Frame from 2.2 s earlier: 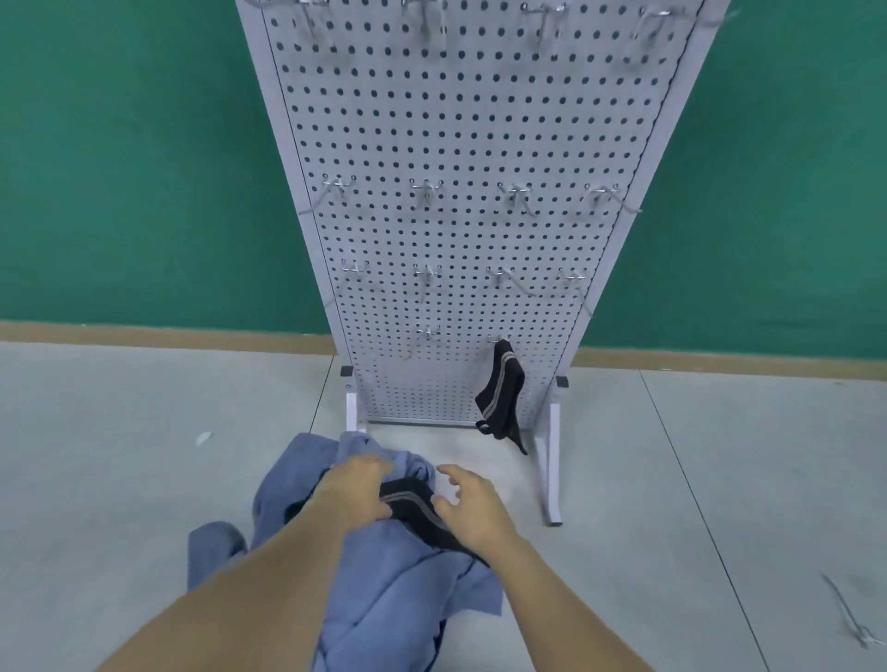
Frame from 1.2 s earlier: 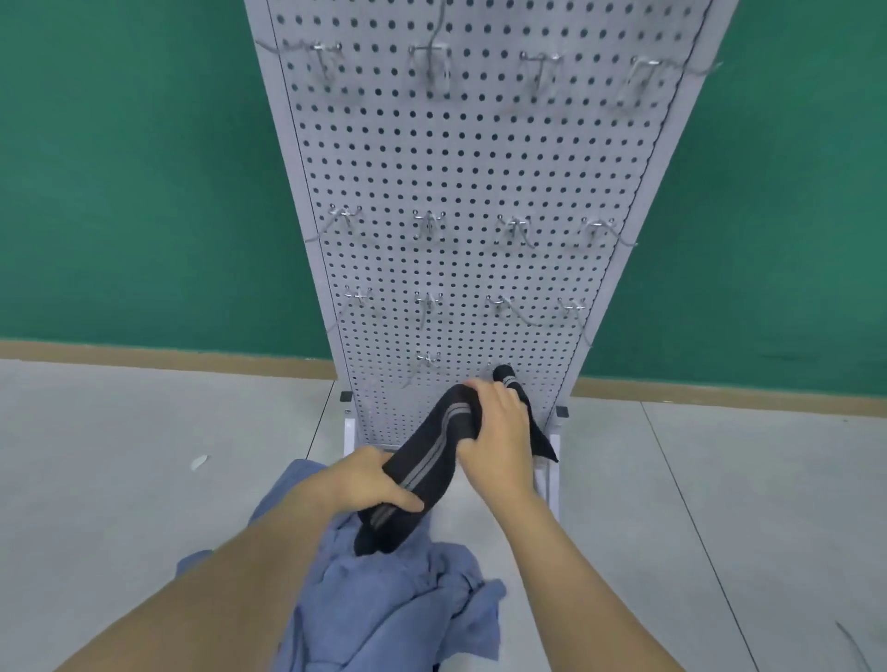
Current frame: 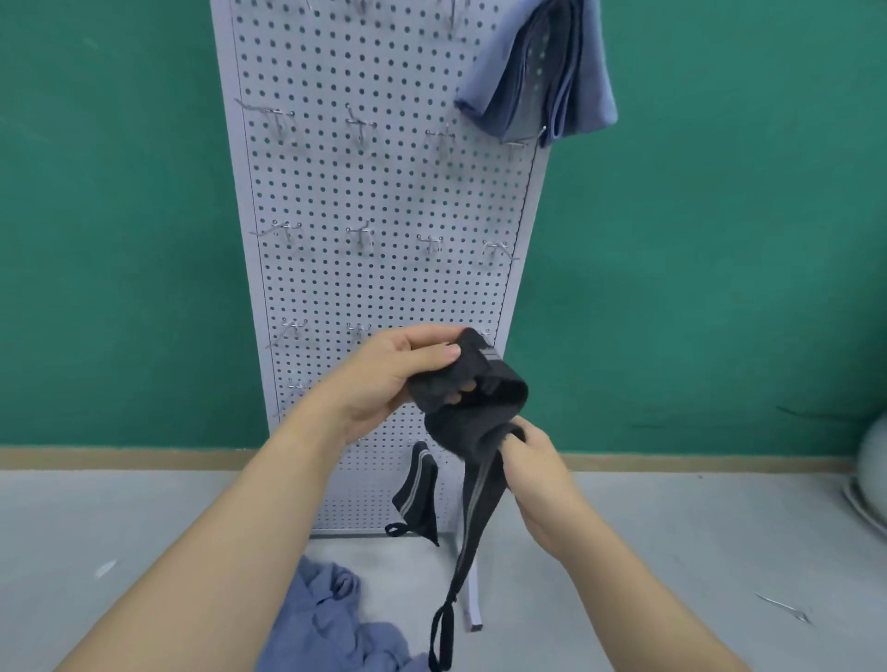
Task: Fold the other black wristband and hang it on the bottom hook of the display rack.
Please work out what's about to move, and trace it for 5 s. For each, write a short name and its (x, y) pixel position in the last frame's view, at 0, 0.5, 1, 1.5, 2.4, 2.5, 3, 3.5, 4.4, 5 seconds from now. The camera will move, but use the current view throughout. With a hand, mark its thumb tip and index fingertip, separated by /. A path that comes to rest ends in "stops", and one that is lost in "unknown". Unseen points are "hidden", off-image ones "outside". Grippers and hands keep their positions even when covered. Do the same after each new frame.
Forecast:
black wristband with grey stripes: (474, 409) (496, 399) (478, 411) (449, 421) (430, 514) (438, 535) (376, 505) (404, 522) (432, 488) (403, 516)
left hand: (454, 354)/(472, 339) (493, 379)/(505, 369) (488, 348)/(490, 360) (448, 338)/(471, 337) (395, 416)/(427, 449) (424, 464)/(426, 467) (371, 451)/(384, 460) (401, 458)/(392, 443) (400, 523)/(440, 472) (395, 477)/(389, 490)
right hand: (492, 438)/(465, 426) (499, 413)/(494, 365) (458, 432)/(484, 329) (447, 416)/(436, 417) (412, 461)/(401, 476) (415, 457)/(407, 477) (400, 458)/(390, 455) (416, 429)/(448, 463) (436, 448)/(425, 447) (426, 429)/(412, 455)

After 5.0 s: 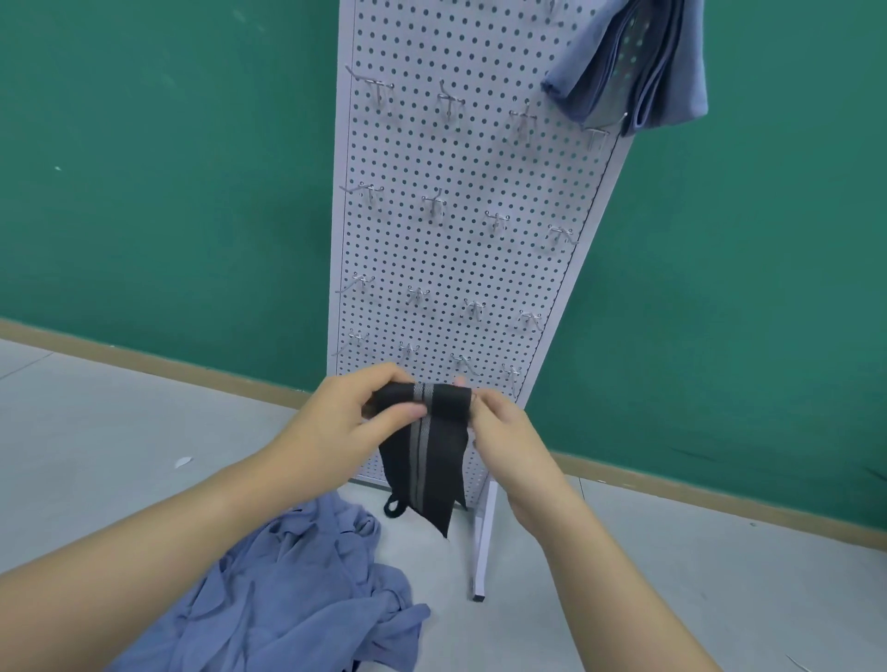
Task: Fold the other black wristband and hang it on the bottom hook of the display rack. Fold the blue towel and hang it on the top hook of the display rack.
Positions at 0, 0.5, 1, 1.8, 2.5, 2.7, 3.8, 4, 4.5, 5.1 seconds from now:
black wristband with grey stripes: (424, 446) (409, 436) (384, 441) (360, 460) (373, 463) (382, 453) (379, 443) stops
blue towel: hidden hidden hidden hidden hidden hidden (313, 527) (308, 545) (307, 525) (335, 418)
left hand: (423, 406)/(415, 415) (406, 382)/(407, 380) (370, 381)/(368, 383) (332, 425)/(320, 430) (362, 425)/(344, 427) (374, 413)/(362, 424) (290, 535)/(282, 531) (286, 568)/(274, 556) (304, 498)/(290, 510) (341, 402)/(343, 401)
right hand: (458, 376)/(442, 399) (413, 411)/(402, 401) (389, 447)/(372, 455) (380, 464)/(377, 466) (394, 473)/(387, 474) (399, 465)/(395, 467) (340, 538)/(345, 543) (318, 572)/(330, 562) (299, 529)/(318, 507) (389, 318)/(382, 336)

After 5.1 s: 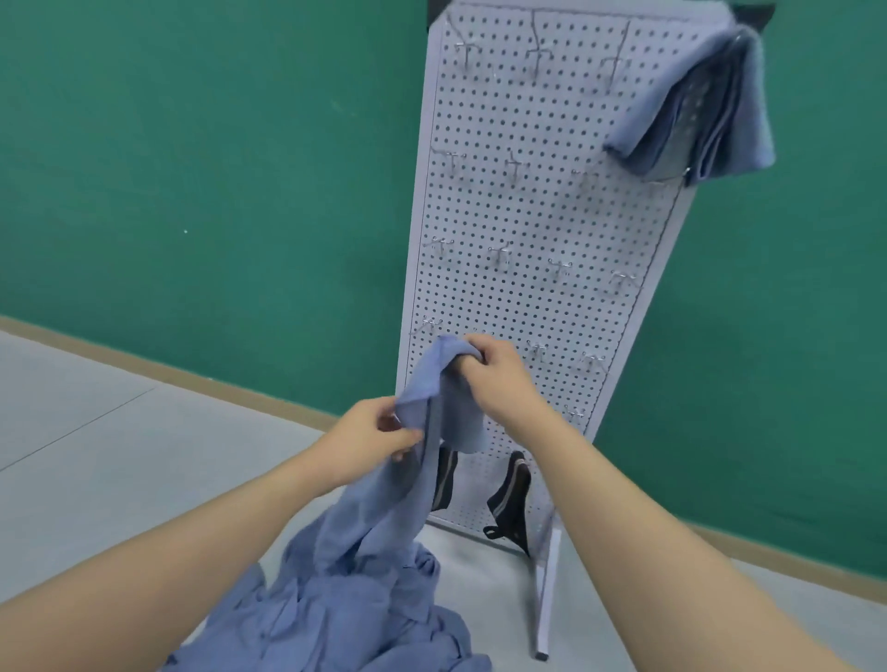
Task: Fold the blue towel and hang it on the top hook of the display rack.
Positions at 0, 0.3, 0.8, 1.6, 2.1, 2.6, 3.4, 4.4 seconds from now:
blue towel: (413, 450) (473, 435) (476, 530) (489, 486) (448, 553) (473, 521) (451, 514) (481, 519)
left hand: (417, 436)/(419, 434) (448, 347)/(468, 357) (491, 468)/(486, 482) (458, 430)/(470, 430) (465, 485)/(479, 426) (424, 418)/(442, 430) (360, 398)/(373, 421) (395, 425)/(409, 425)
right hand: (463, 359)/(456, 375) (463, 407)/(468, 404) (496, 431)/(494, 455) (519, 404)/(505, 405) (460, 494)/(464, 476) (597, 467)/(584, 500) (580, 436)/(570, 450) (608, 480)/(592, 484)

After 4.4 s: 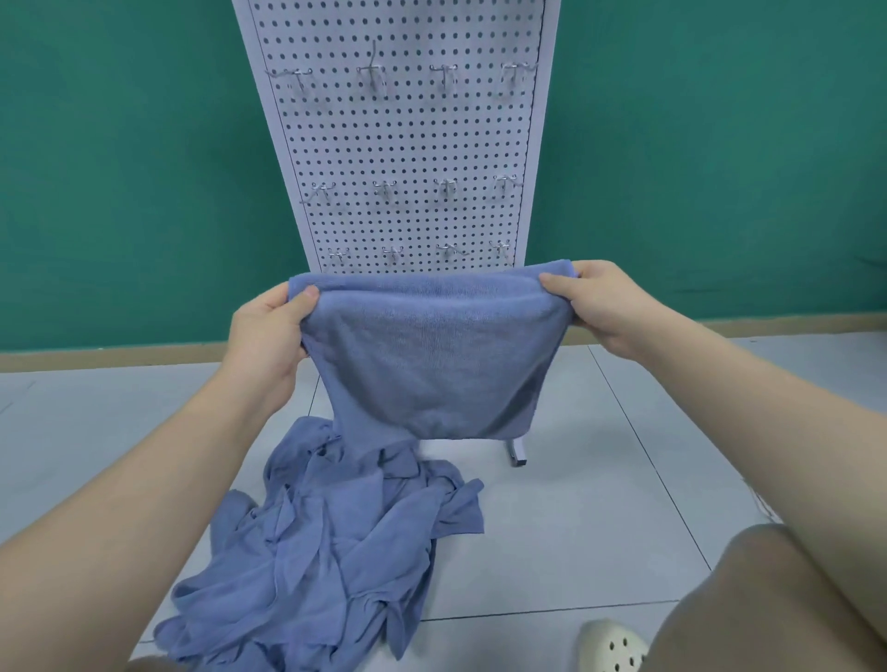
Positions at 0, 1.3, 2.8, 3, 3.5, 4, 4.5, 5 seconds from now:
blue towel: (432, 353) (434, 331) (416, 414) (418, 405) (406, 398) (430, 387) (441, 418) (421, 385)
left hand: (313, 292)/(330, 289) (306, 277)/(307, 275) (397, 307)/(406, 334) (391, 299)/(400, 320) (387, 296)/(404, 284) (411, 308)/(416, 287) (442, 318)/(413, 357) (429, 319)/(426, 327)
right hand: (541, 278)/(528, 286) (549, 237)/(537, 245) (406, 323)/(410, 344) (406, 312)/(422, 338) (402, 296)/(405, 328) (421, 278)/(419, 320) (432, 270)/(450, 316) (448, 284)/(460, 326)

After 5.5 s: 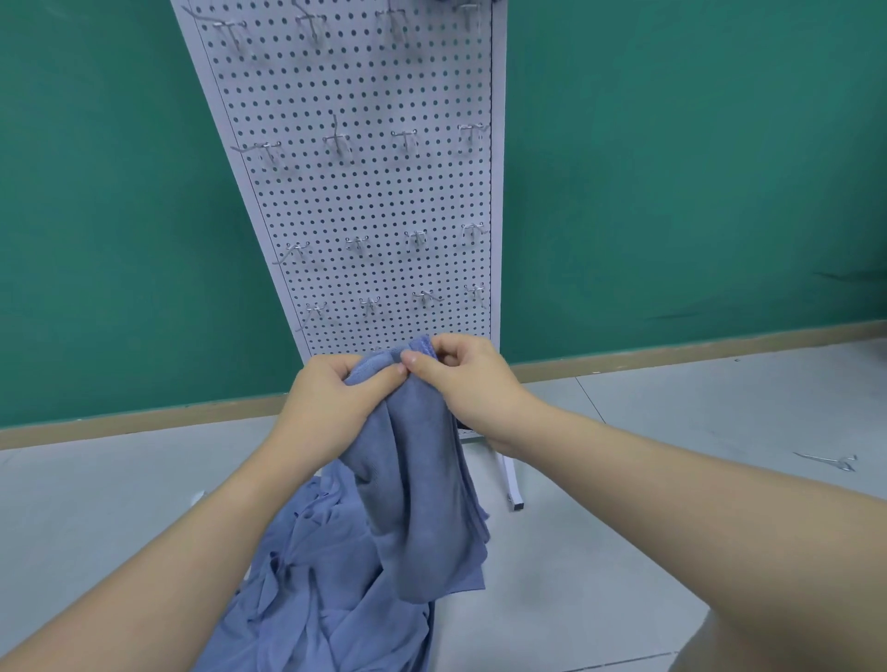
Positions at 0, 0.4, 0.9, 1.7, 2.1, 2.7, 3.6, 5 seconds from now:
blue towel: (416, 468) (454, 391) (448, 412) (451, 413) (435, 404) (383, 418) (379, 418) (423, 370)
left hand: (403, 363)/(366, 401) (385, 370)/(380, 385) (373, 351)/(386, 313) (373, 312)/(341, 330) (395, 325)/(398, 325) (348, 346)/(331, 367) (340, 329)/(343, 357) (413, 405)/(406, 352)
right hand: (399, 352)/(405, 372) (463, 281)/(471, 321) (481, 287)/(470, 316) (479, 264)/(492, 303) (430, 290)/(422, 316) (355, 334)/(366, 367) (384, 308)/(396, 343) (443, 243)/(446, 280)

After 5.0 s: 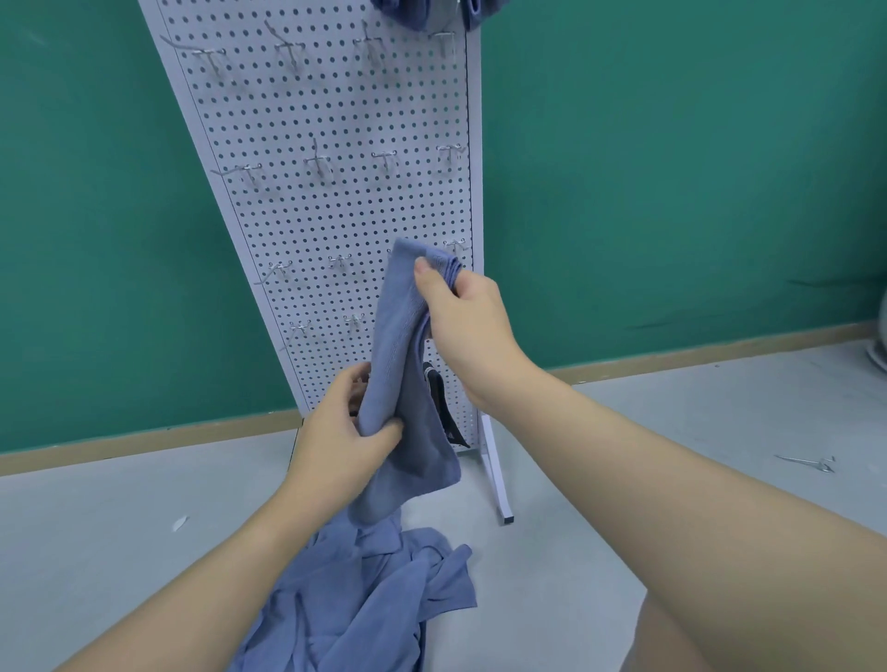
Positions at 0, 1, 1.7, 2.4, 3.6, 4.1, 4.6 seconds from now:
blue towel: (405, 388) (441, 365) (392, 393) (445, 312) (371, 415) (376, 435) (432, 379)
left hand: (396, 423)/(388, 370) (414, 422)/(374, 369) (405, 385)/(404, 374) (438, 426)/(422, 435) (380, 385)/(375, 384) (383, 381)/(397, 378) (429, 377)/(408, 337)
right hand: (421, 263)/(425, 299) (433, 265)/(421, 279) (374, 307)/(367, 322) (490, 211)/(470, 203) (475, 322)/(490, 289) (423, 408)/(383, 325) (458, 344)/(427, 313)

